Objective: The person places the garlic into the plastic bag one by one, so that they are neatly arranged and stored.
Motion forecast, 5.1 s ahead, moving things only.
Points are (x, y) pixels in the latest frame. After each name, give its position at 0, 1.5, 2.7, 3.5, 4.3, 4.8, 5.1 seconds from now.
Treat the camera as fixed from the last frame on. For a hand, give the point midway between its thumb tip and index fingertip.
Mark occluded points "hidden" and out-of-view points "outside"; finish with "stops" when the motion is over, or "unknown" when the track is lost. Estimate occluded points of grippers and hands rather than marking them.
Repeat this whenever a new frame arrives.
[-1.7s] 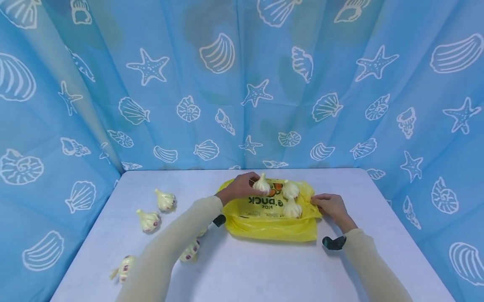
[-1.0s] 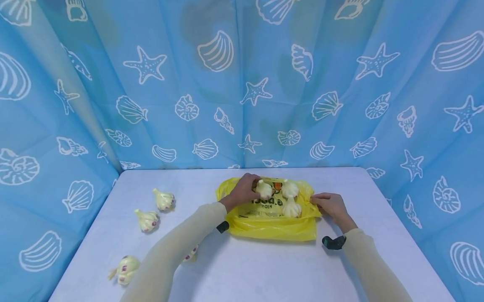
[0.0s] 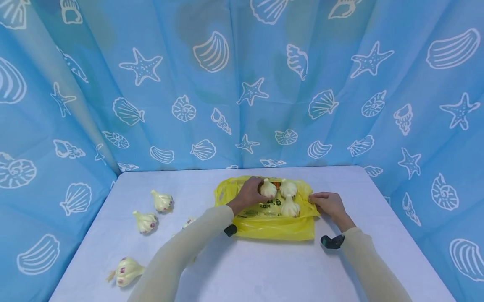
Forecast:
white garlic bulb: (163, 202) (163, 202) (163, 202) (163, 202) (163, 202) (173, 197) (173, 196)
left hand: (272, 189) (275, 187) (238, 170) (174, 178) (168, 190) (180, 192) (180, 194)

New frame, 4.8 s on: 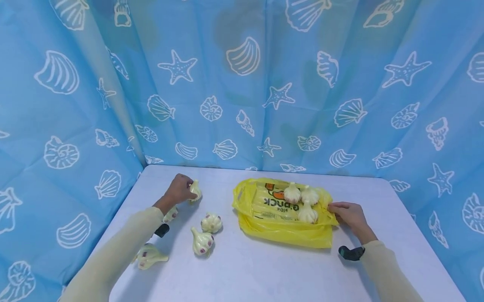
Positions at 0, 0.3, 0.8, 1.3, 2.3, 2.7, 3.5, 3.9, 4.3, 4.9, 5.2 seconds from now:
white garlic bulb: (194, 192) (195, 192) (198, 192) (209, 181) (256, 180) (270, 183) (276, 189) stops
left hand: (201, 188) (201, 190) (203, 190) (214, 181) (260, 180) (273, 181) (278, 187) stops

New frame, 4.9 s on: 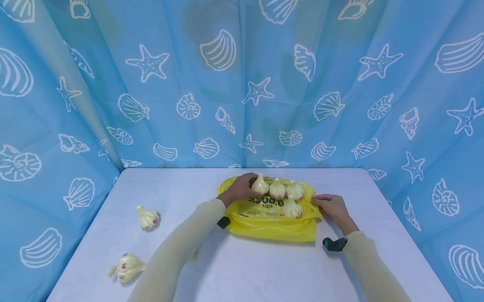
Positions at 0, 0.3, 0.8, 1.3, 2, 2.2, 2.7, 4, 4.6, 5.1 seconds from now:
white garlic bulb: (149, 219) (149, 219) (149, 219) (149, 219) (149, 219) (149, 219) (149, 219) (144, 216) (144, 204) (148, 200)
left hand: (263, 185) (264, 186) (263, 185) (263, 183) (238, 166) (226, 165) (184, 176) (159, 211) (153, 199) (156, 196)

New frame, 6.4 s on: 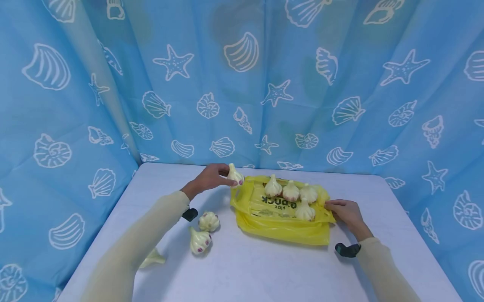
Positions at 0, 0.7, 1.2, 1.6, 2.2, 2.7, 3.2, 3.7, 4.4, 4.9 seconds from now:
white garlic bulb: (235, 177) (254, 181) (258, 183) stops
left hand: (240, 177) (259, 182) (262, 184) (261, 186) (261, 185) (263, 185) (263, 183) (261, 180) (245, 170) (225, 185)

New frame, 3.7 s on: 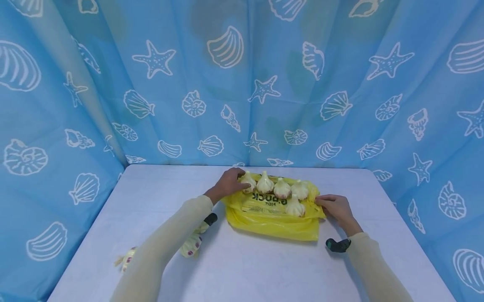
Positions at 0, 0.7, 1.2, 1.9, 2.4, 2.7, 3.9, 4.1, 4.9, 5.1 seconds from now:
white garlic bulb: (191, 246) (191, 246) (191, 246) (191, 246) (189, 243) (189, 241) (200, 234) (206, 223) (248, 197) (259, 196)
left hand: (251, 178) (234, 169) (214, 185) (185, 229) (191, 239) (195, 239) (207, 229) (213, 219) (252, 196) (263, 195)

